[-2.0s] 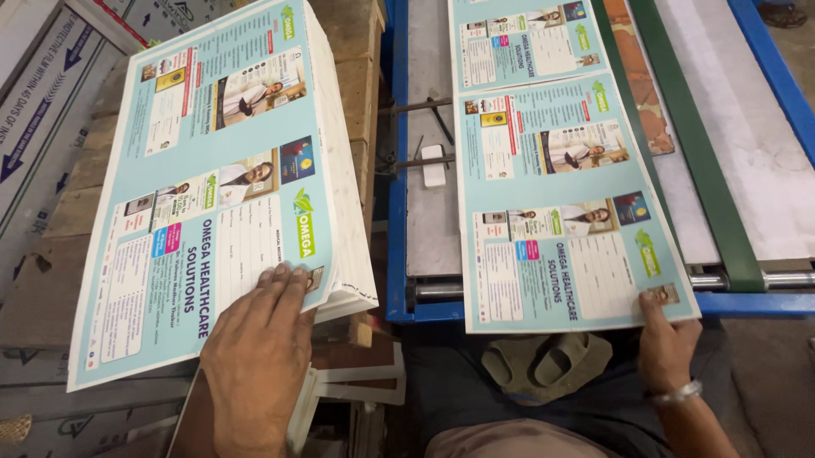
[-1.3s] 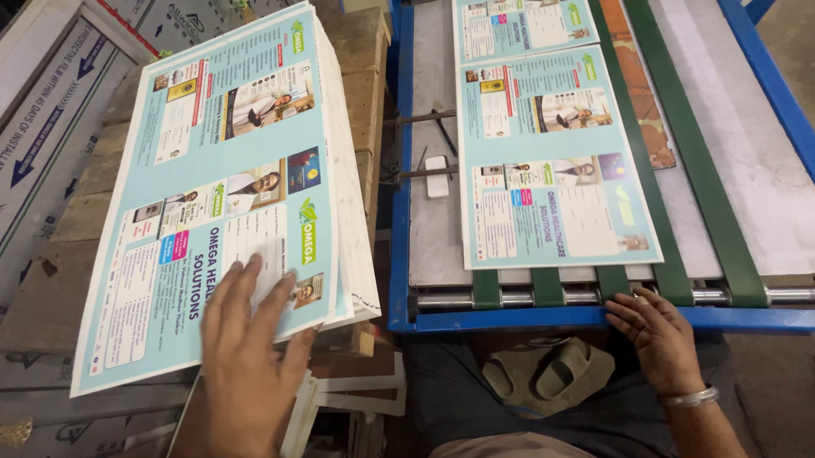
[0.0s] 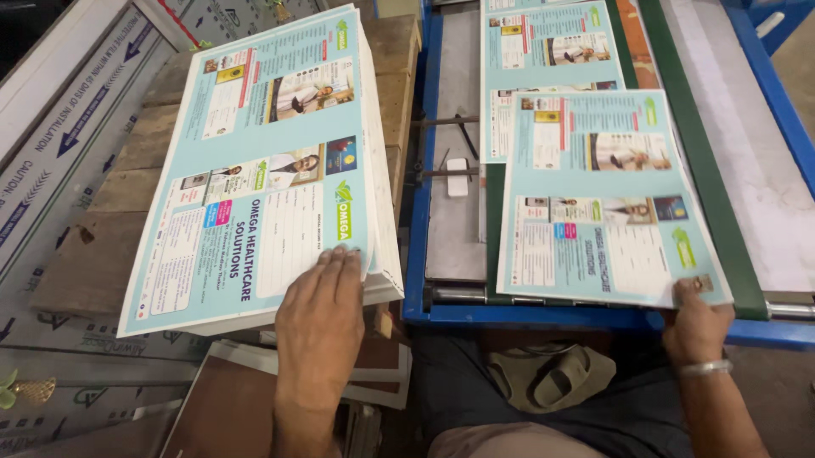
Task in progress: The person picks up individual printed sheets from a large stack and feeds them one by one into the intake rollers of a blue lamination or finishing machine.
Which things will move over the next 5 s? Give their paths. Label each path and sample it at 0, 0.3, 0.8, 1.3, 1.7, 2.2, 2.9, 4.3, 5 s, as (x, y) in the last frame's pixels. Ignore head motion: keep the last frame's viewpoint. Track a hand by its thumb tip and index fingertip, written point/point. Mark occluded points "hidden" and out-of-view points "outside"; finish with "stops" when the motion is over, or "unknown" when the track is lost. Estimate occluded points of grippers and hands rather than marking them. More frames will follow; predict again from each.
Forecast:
light blue printed sheet: (602, 191) (597, 234) (587, 211) (580, 168) (576, 125) (576, 125) (576, 125) hidden hidden
light blue printed sheet: (257, 159) (266, 164) (274, 166) (276, 159) (260, 166) (434, 160) (592, 211) (556, 50) (556, 50)
light blue printed sheet: hidden hidden hidden hidden hidden (245, 157) (275, 154) (258, 156) (526, 178)
left hand: (358, 283)/(352, 254) (364, 296)/(350, 253) (354, 281)/(347, 258) (348, 282)/(346, 256) (312, 283)/(319, 235) (462, 356)/(438, 292) (345, 292)/(337, 247) (262, 257)/(265, 222) (391, 309)/(358, 251)
right hand: (682, 284)/(693, 272) (679, 346)/(685, 335) (663, 318)/(666, 313) (649, 275)/(636, 270) (595, 294)/(573, 281) (598, 273)/(590, 277) (698, 343)/(699, 334) (642, 305)/(629, 295) (637, 273)/(642, 262)

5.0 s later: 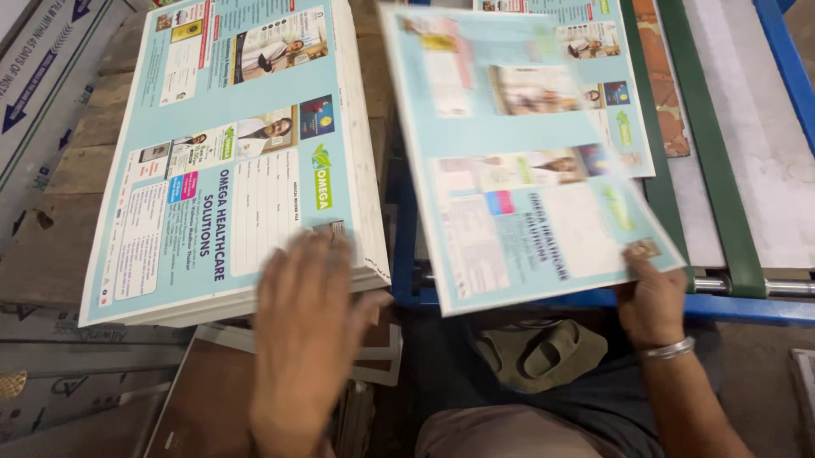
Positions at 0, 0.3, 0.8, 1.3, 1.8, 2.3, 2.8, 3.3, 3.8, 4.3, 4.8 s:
light blue printed sheet: (522, 155) (595, 164) (582, 223) (587, 189) (574, 147) (553, 0) stops
light blue printed sheet: (229, 134) (227, 130) (236, 125) (230, 131) (224, 134) (227, 150) (506, 91) (577, 135) (580, 204) (577, 175) (572, 127)
light blue printed sheet: hidden hidden hidden hidden hidden hidden (216, 121) (214, 126) stops
left hand: (379, 298)/(341, 238) (337, 258)/(321, 224) (336, 270)/(324, 232) (328, 270)/(323, 235) (336, 277)/(325, 235) (319, 227)/(318, 189) (423, 270)/(379, 200) (330, 251)/(320, 213) (324, 269)/(313, 231) (332, 253)/(316, 229) (334, 259)/(318, 224)
right hand: (631, 249)/(637, 238) (678, 260)/(687, 245) (665, 353)/(664, 349) (657, 297)/(656, 296) (651, 269)/(636, 268) (554, 249)/(537, 234) (614, 179)/(623, 170) (654, 225)/(672, 224) (658, 322)/(661, 310) (647, 277)/(642, 289) (641, 217)/(634, 206)

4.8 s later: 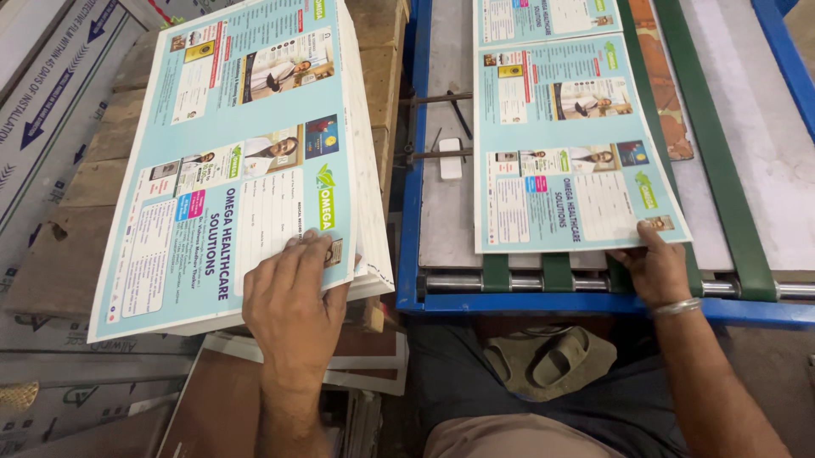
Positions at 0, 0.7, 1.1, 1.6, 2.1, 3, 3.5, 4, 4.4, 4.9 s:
light blue printed sheet: (570, 140) (552, 90) (552, 90) (552, 90) (552, 90) hidden hidden hidden hidden hidden
light blue printed sheet: (232, 153) (351, 154) (496, 137) (575, 186) (576, 199) (538, 34) stops
light blue printed sheet: hidden (166, 160) (166, 160) (230, 154) (236, 149) (232, 149) (340, 166) (543, 150) (583, 197) (573, 189)
light blue printed sheet: hidden hidden hidden hidden hidden hidden (161, 156) (161, 156) (231, 144) (232, 145)
left hand: (341, 270)/(325, 237) (448, 261)/(451, 212) (388, 294)/(347, 227) (336, 270)/(327, 241) (339, 281)/(329, 245) (342, 290)/(326, 244) (461, 305)/(454, 258) (339, 277)/(326, 236) (332, 265)/(326, 238) (330, 277)/(322, 240)
right hand: (642, 226)/(635, 215) (524, 248)/(494, 218) (616, 217)/(621, 202) (665, 281)/(669, 271) (661, 303)/(662, 297) (624, 263)/(608, 257) (511, 291)/(479, 263) (651, 240)/(666, 243) (680, 312)/(681, 301) (662, 294)/(662, 286)

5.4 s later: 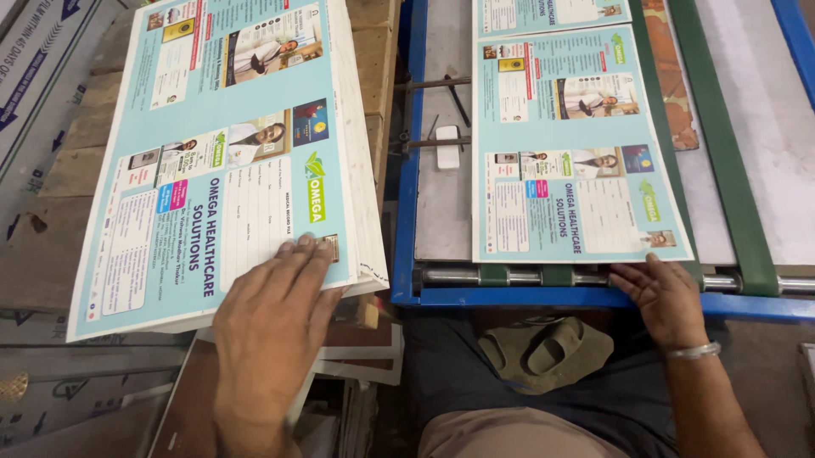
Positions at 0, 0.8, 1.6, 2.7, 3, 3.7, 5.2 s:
light blue printed sheet: (573, 142) (551, 20) (551, 20) (551, 20) hidden hidden hidden
light blue printed sheet: (216, 142) (361, 161) (582, 205) (581, 137) (581, 90) stops
light blue printed sheet: hidden (159, 152) (215, 141) (220, 143) (215, 145) (370, 158) (581, 168)
light blue printed sheet: hidden hidden hidden hidden hidden (164, 144) (226, 141)
left hand: (336, 289)/(325, 250) (504, 337)/(482, 277) (342, 270)/(320, 233) (328, 284)/(307, 242) (285, 290)/(274, 233) (474, 325)/(462, 268) (317, 285)/(304, 236)
right hand: (653, 255)/(637, 250) (525, 271)/(504, 249) (675, 317)/(675, 309) (655, 256)/(640, 252) (645, 274)/(634, 263) (519, 285)/(485, 258) (667, 258)/(661, 255)

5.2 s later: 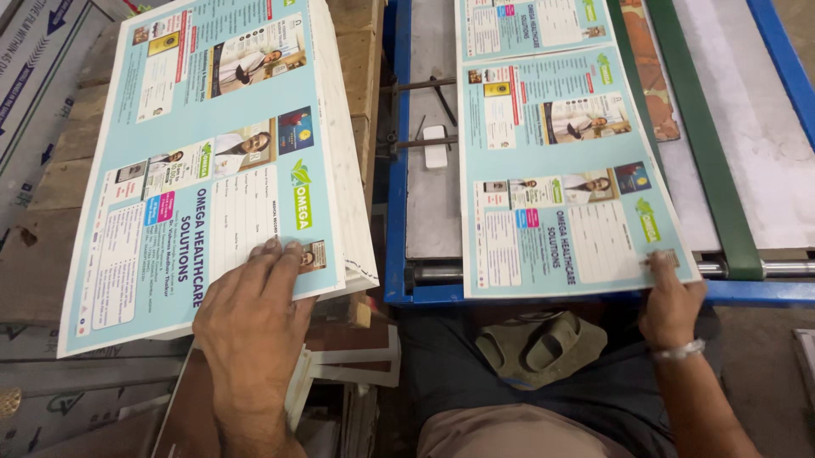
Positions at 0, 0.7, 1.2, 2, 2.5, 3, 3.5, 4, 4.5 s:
light blue printed sheet: (567, 169) (535, 14) (535, 14) (535, 14) (535, 14) (535, 14) hidden hidden hidden
light blue printed sheet: (208, 155) (185, 160) (354, 158) (581, 201) (571, 189) (561, 145) (523, 13) stops
light blue printed sheet: hidden hidden (150, 160) (208, 150) (206, 158) (206, 153) (185, 166) (385, 165) (580, 164)
light blue printed sheet: hidden hidden hidden hidden hidden hidden hidden (155, 161) (206, 149)
left hand: (307, 295)/(292, 248) (240, 272)/(248, 229) (496, 352)/(475, 287) (313, 292)/(301, 245) (301, 291)/(297, 248) (308, 289)/(300, 248) (270, 277)/(273, 231) (449, 341)/(419, 276) (324, 279)/(304, 235)
right hand: (658, 253)/(652, 250) (604, 272)/(587, 262) (529, 271)/(511, 254) (682, 315)/(685, 304) (669, 299)/(671, 287) (649, 254)/(636, 247) (588, 270)/(566, 253) (567, 250)/(551, 249) (681, 257)/(686, 241)

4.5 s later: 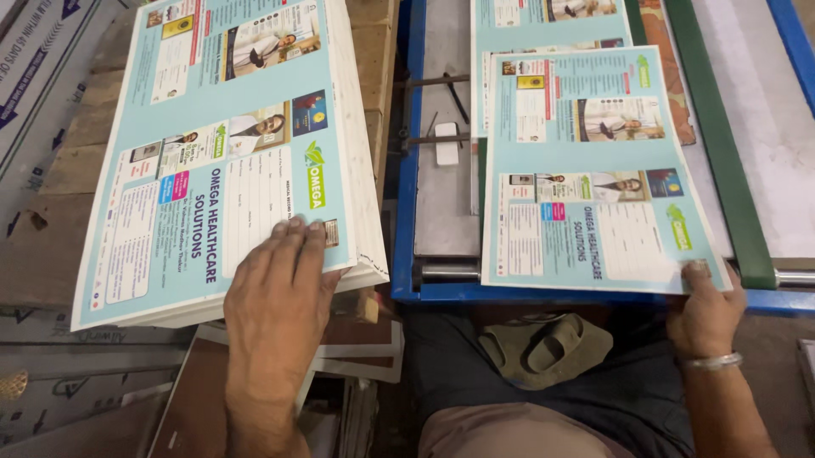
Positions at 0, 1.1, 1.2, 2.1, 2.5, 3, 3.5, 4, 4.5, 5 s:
light blue printed sheet: (592, 165) (573, 163) (574, 152) (549, 4) stops
light blue printed sheet: (223, 137) (221, 133) (221, 132) (363, 156) (565, 144) (583, 201) (586, 200) (583, 143) (620, 74) (620, 74)
light blue printed sheet: hidden hidden hidden (169, 142) (169, 142) (221, 136) (225, 142) stops
left hand: (334, 272)/(316, 228) (325, 273)/(314, 229) (322, 275)/(316, 232) (529, 336)/(509, 257) (342, 265)/(314, 213) (336, 278)/(319, 231) (329, 263)/(318, 233) (341, 282)/(323, 236) (339, 276)/(325, 239) (333, 272)/(312, 223)
right hand: (690, 263)/(695, 247) (661, 252)/(656, 250) (660, 248)/(655, 240) (533, 278)/(508, 248) (658, 244)/(668, 229) (673, 313)/(678, 302) (659, 313)/(660, 306) (654, 248)/(646, 242) (642, 263)/(633, 256) (631, 247)/(623, 244)

